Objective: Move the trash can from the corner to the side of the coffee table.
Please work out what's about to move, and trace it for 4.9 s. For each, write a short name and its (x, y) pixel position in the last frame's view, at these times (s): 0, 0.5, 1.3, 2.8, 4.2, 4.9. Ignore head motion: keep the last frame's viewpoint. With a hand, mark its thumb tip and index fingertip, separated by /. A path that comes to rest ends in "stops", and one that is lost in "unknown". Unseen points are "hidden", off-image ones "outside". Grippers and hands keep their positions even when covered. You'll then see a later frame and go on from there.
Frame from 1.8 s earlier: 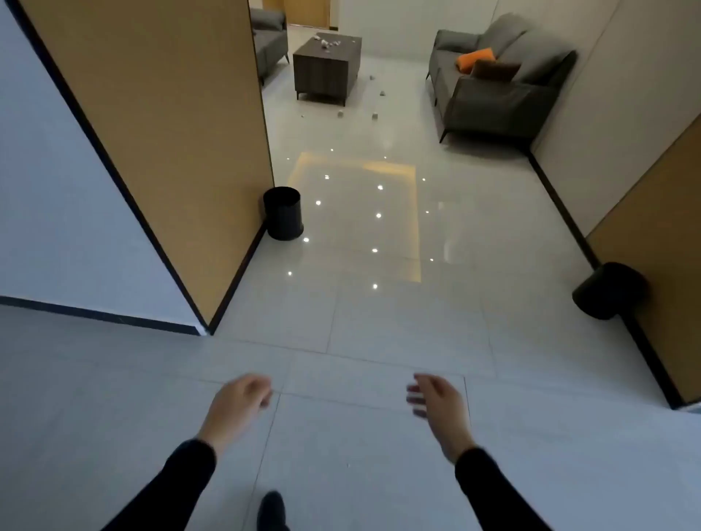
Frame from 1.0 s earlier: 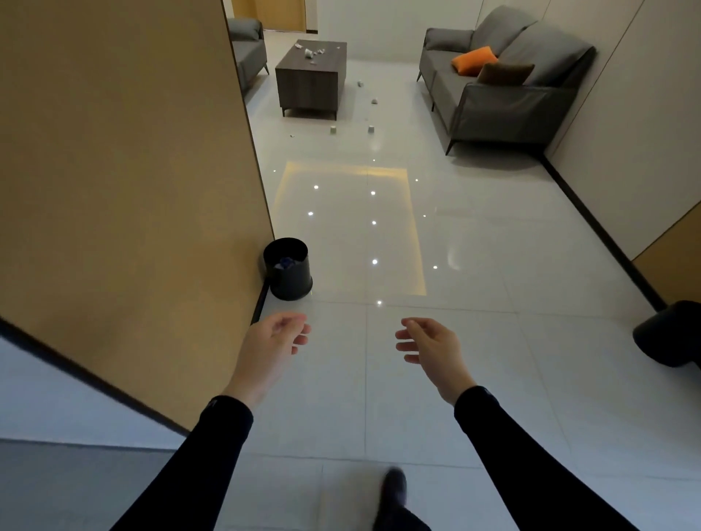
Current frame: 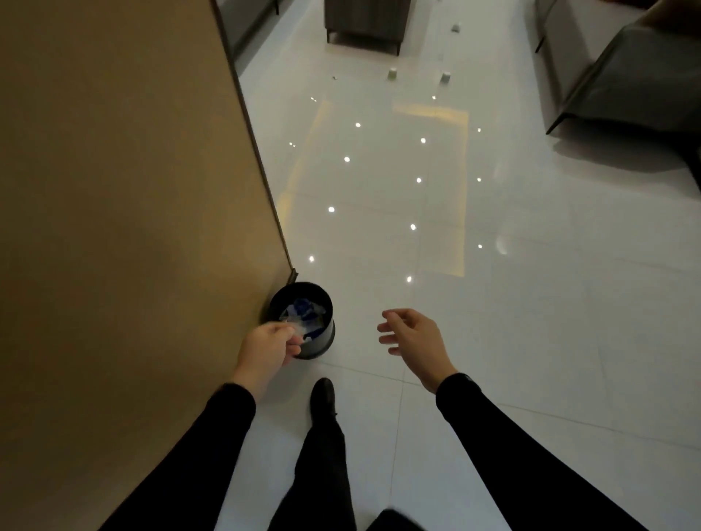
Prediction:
black trash can: (302, 319) (302, 319) (303, 309) outside outside outside
left hand: (290, 330)/(300, 334) (291, 302)/(296, 303) (293, 331)/(298, 329) outside outside outside
right hand: (387, 318)/(379, 319) (338, 275)/(333, 278) (331, 305)/(327, 307) outside outside outside

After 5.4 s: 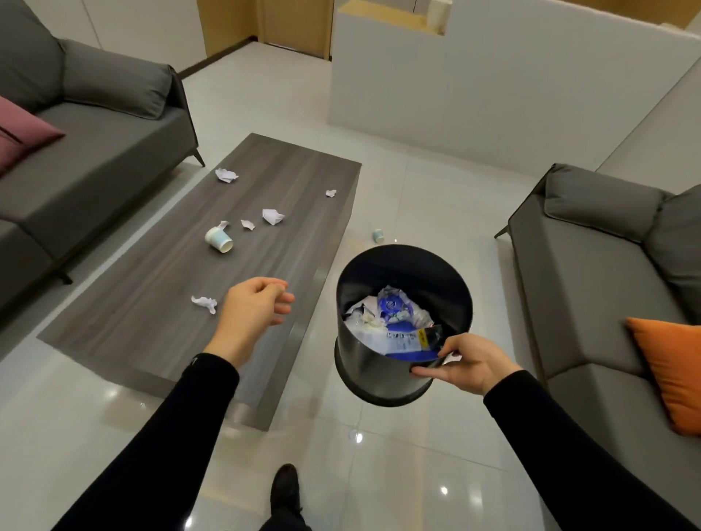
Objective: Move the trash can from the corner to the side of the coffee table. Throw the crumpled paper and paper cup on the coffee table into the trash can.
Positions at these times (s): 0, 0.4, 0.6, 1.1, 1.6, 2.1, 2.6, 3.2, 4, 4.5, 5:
black trash can: (401, 323) (381, 274) (371, 278) (351, 319) (342, 335) (347, 331) stops
twisted crumpled paper: (205, 303) (205, 303) (205, 303) (205, 303) (205, 303) (205, 303) (205, 303) (224, 269) (260, 227) hidden hidden
crumpled paper ball: (273, 217) (273, 217) (273, 217) (273, 217) (273, 217) (273, 217) (273, 217) (273, 217) (265, 215) (249, 230) (280, 213)
small paper scrap: (248, 224) (248, 224) (248, 224) (248, 224) (248, 224) (248, 224) (248, 224) (248, 224) (248, 224) (243, 227) (274, 207)
left hand: (277, 287)/(287, 288) (314, 233)/(323, 231) (322, 247)/(330, 245) (326, 304)/(332, 300) (326, 326)/(331, 321) (320, 301)/(325, 295) (226, 289)/(227, 285) (234, 267)/(230, 267) (258, 255)/(243, 256) (256, 254)/(242, 255) (259, 250)/(249, 247)
right hand: (446, 366)/(437, 342) (424, 298)/(411, 287) (414, 291)/(402, 288) (378, 317)/(371, 311) (367, 333)/(362, 333) (344, 283)/(337, 278) (249, 257)/(240, 252) (240, 252)/(237, 253) (264, 225)/(263, 224) (245, 230)/(246, 222) (279, 211)/(277, 213)

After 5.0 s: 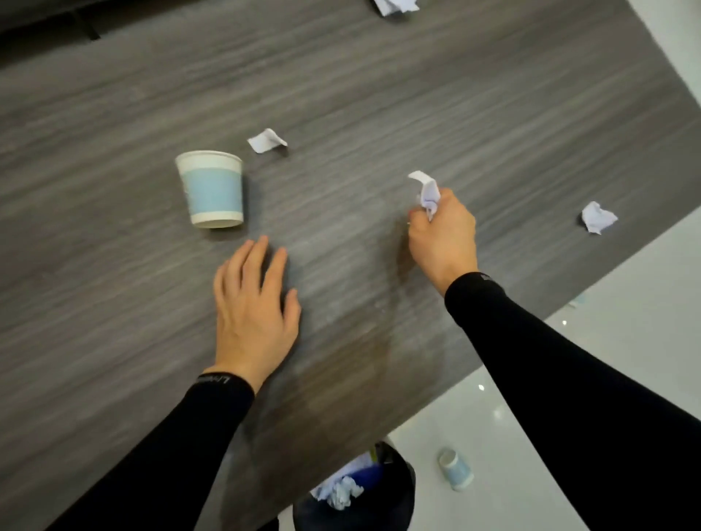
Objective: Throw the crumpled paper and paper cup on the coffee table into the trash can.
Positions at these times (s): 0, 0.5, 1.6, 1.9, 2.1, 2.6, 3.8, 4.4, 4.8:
crumpled paper ball: (429, 204) (592, 215) (385, 38) (367, 55) (367, 66) (265, 156) (263, 209) (385, 484) (386, 525)
small paper scrap: (424, 186) (598, 199) (375, 14) (355, 39) hidden hidden hidden hidden hidden
crumpled paper ball: (395, 7) (395, 7) (395, 7) (359, 15) (355, 45) (249, 176) (226, 178) (352, 447) (376, 509)
folded paper scrap: (267, 140) (267, 140) (267, 140) (267, 140) (267, 140) (237, 148) (252, 187) (397, 496) hidden
blue paper cup: (212, 189) (212, 189) (212, 189) (212, 189) (212, 189) (212, 189) (170, 230) outside outside
left hand: (291, 289)/(277, 256) (445, 267)/(429, 237) (398, 218)/(384, 186) (397, 211)/(382, 182) (396, 206)/(382, 179) (393, 207)/(382, 176) (197, 248)/(139, 200) outside/(288, 530) outside
right hand: (425, 207)/(419, 203) (607, 224)/(601, 197) (390, 30)/outside (377, 46)/(365, 35) (355, 59)/(360, 64) (276, 159)/(263, 145) (209, 218)/(202, 207) outside/(361, 519) outside

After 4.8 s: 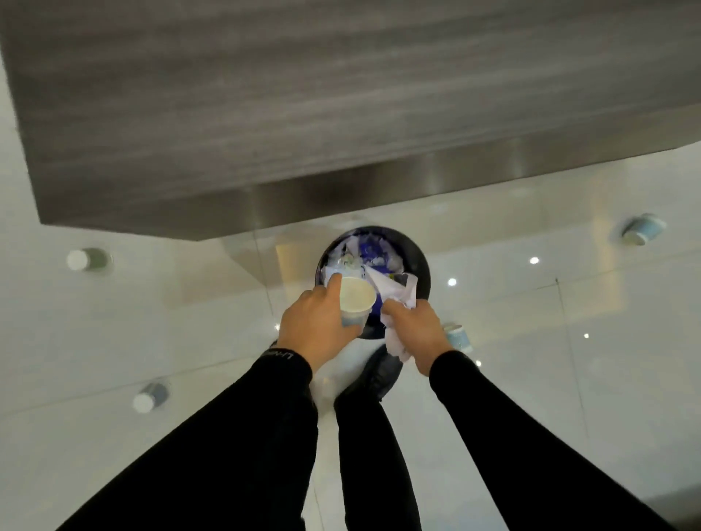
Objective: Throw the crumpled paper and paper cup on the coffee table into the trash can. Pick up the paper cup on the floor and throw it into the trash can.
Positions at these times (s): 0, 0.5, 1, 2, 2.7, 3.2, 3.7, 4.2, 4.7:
crumpled paper ball: (396, 301) (374, 270) (374, 270) hidden hidden hidden hidden hidden hidden
crumpled paper ball: (392, 286) (368, 270) (368, 270) hidden hidden hidden hidden hidden hidden
blue paper cup: (355, 300) (354, 280) stops
blue paper cup: (150, 397) (150, 397) (150, 397) (139, 404) (94, 375) (60, 332) (122, 291) (166, 317) (244, 342)
green paper cup: (87, 259) (87, 259) (87, 259) (87, 259) (87, 259) (87, 259) (87, 259) (124, 279) (223, 339)
left hand: (359, 321)/(338, 270) (301, 335)/(297, 309) (145, 338)/(155, 324) (118, 432)/(106, 416) (63, 404)/(39, 380) (13, 356)/(7, 327) (67, 276)/(49, 248) (116, 282)/(109, 262) (216, 367)/(230, 339)
right hand: (383, 307)/(389, 311) (376, 318)/(373, 315) (272, 318)/(267, 310) (131, 406)/(125, 403) (82, 395)/(82, 395) outside/(8, 344) (88, 299)/(90, 299) (141, 348)/(153, 311) (207, 373)/(227, 345)

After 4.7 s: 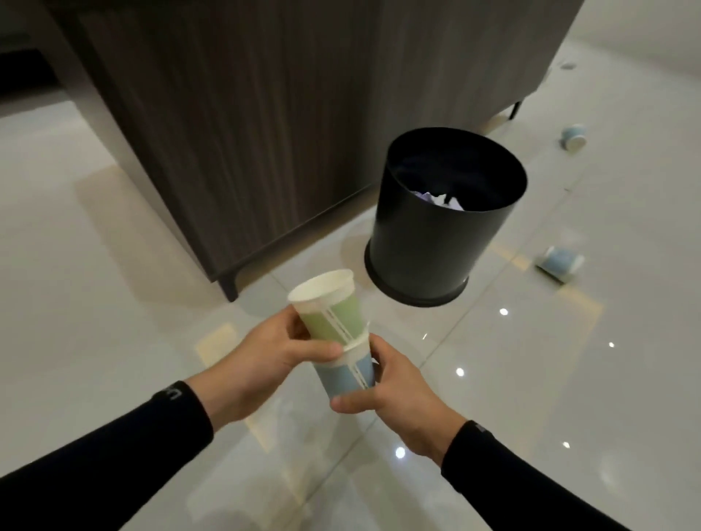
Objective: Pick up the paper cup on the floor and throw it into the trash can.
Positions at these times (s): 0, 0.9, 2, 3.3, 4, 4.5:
blue paper cup: (346, 372) (487, 428) (457, 329) (580, 266) (613, 250) (642, 123)
green paper cup: (330, 310) (464, 390) (473, 306) (551, 269) (592, 241) (602, 121)
small white paper scrap: outside outside (485, 235) (557, 270) hidden hidden
blue paper cup: (560, 263) (560, 263) hidden (558, 253) (617, 212) (602, 104)
left hand: (347, 349)/(340, 302) (478, 429)/(473, 348) (496, 352)/(491, 272) (575, 291)/(552, 244) (617, 254)/(573, 182) (650, 126)/(610, 71)
right hand: (329, 410)/(334, 342) (496, 515)/(489, 480) (446, 261)/(462, 245) (554, 268)/(561, 257) (648, 205)/(643, 179) (664, 133)/(666, 110)

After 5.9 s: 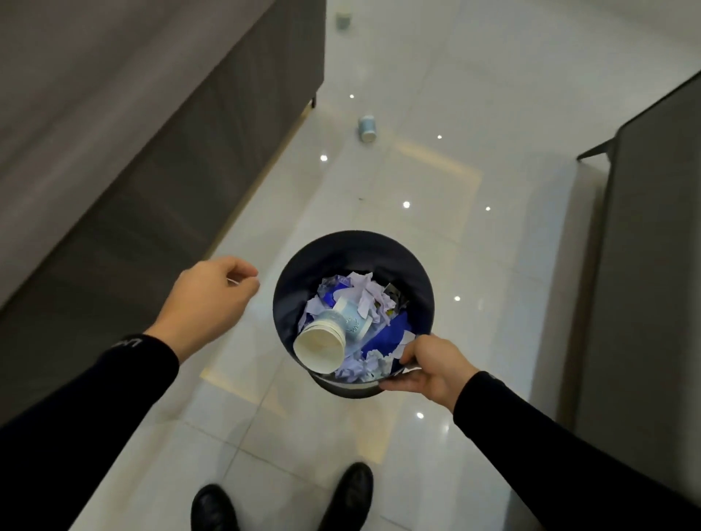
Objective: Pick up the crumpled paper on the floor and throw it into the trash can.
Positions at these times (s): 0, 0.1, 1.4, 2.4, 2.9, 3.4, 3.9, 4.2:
black trash can: (353, 311) (392, 290) (452, 90) (433, 81) outside outside outside outside
blue paper cup: (367, 128) (367, 128) (367, 128) (381, 92) outside stops
left hand: (254, 276)/(256, 272) (298, 249)/(299, 248) (389, 68)/(381, 72) (409, 14)/(407, 19) outside outside outside outside
right hand: (403, 367)/(394, 336) (446, 348)/(434, 319) (490, 78)/(479, 76) (465, 77)/(457, 75) outside outside outside outside

